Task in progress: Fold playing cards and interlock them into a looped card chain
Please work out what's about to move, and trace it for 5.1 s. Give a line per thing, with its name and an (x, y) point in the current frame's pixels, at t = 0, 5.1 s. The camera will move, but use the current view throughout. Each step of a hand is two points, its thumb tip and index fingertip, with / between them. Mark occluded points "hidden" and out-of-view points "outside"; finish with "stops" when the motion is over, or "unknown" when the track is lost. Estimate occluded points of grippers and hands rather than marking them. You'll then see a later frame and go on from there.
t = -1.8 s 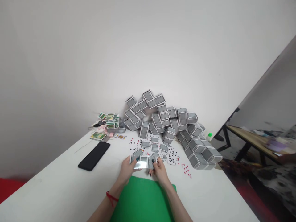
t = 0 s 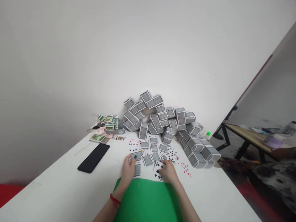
left hand: (136, 158)/(134, 155) (135, 159)/(136, 165)
right hand: (159, 169)/(162, 164) (137, 183)/(133, 168)

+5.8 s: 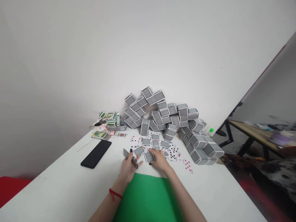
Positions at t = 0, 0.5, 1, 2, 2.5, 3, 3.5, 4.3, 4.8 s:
interlocked folded card chain: (131, 159) (134, 159) (136, 159) (141, 166) (142, 168) (141, 167) (142, 169) stops
folded gray-backed playing card: (149, 157) (147, 155) (151, 153) (149, 165) stops
left hand: (133, 152)/(134, 152) (135, 152)/(137, 153) (137, 153)/(138, 153) (140, 155)/(142, 156) (141, 157)/(145, 157) (139, 155)/(141, 156) (142, 158)/(145, 158) (140, 156)/(140, 158) (138, 156)/(138, 158)
right hand: (151, 163)/(149, 150) (148, 162)/(149, 153) (150, 155)/(150, 153) (151, 156)/(148, 163) (151, 156)/(149, 163) (151, 156)/(148, 163) (149, 156)/(150, 164) (149, 158)/(153, 165) (150, 158)/(153, 164)

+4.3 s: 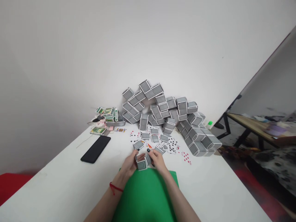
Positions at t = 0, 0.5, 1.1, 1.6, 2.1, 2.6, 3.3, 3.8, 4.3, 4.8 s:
interlocked folded card chain: (141, 164) (140, 163) (138, 160) (132, 160) (129, 156) (139, 160) (138, 150) stops
folded gray-backed playing card: (148, 160) (148, 160) (146, 158) (143, 161) (136, 162) hidden hidden hidden hidden hidden
left hand: (139, 150)/(139, 152) (137, 150)/(137, 152) (135, 149)/(136, 149) (131, 149)/(129, 151) (132, 151)/(129, 153) (141, 151)/(139, 152) (142, 153)/(138, 148) (138, 149)/(135, 148) stops
right hand: (148, 151)/(152, 158) (149, 151)/(152, 157) (149, 151)/(150, 157) (145, 155)/(145, 160) unknown

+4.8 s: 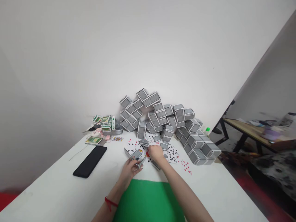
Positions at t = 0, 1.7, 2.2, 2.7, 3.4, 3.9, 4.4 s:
interlocked folded card chain: (135, 158) (134, 164) (134, 166) (136, 168) (127, 160) (129, 161) hidden
folded gray-backed playing card: (148, 150) (147, 165) (144, 168) (143, 170) hidden hidden hidden
folded gray-backed playing card: (155, 165) (155, 165) (155, 165) (155, 165) (155, 165) (156, 162) (147, 157)
left hand: (137, 160)/(136, 157) (131, 157)/(135, 162) (131, 160)/(134, 162) unknown
right hand: (149, 150)/(149, 152) (153, 166)/(151, 165) (150, 169)/(146, 170) (146, 170)/(142, 171) (137, 168)/(142, 155) (158, 167)/(160, 161) (149, 162)/(151, 152)

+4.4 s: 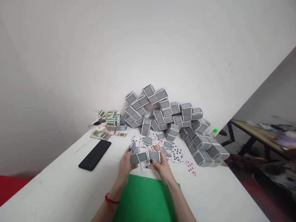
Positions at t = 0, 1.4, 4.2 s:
folded gray-backed playing card: (154, 157) (154, 159) (148, 160)
right hand: (153, 160)/(155, 150) (155, 159)/(154, 155) (152, 163)/(151, 165)

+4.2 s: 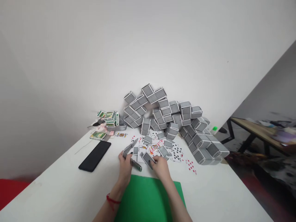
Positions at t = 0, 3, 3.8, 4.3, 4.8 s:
folded gray-backed playing card: (148, 160) (149, 169) (147, 171) (142, 171) (146, 169)
right hand: (152, 162)/(151, 165) (150, 172)/(146, 174) (148, 174)/(144, 176) (148, 176)/(144, 177) (148, 172)/(147, 175)

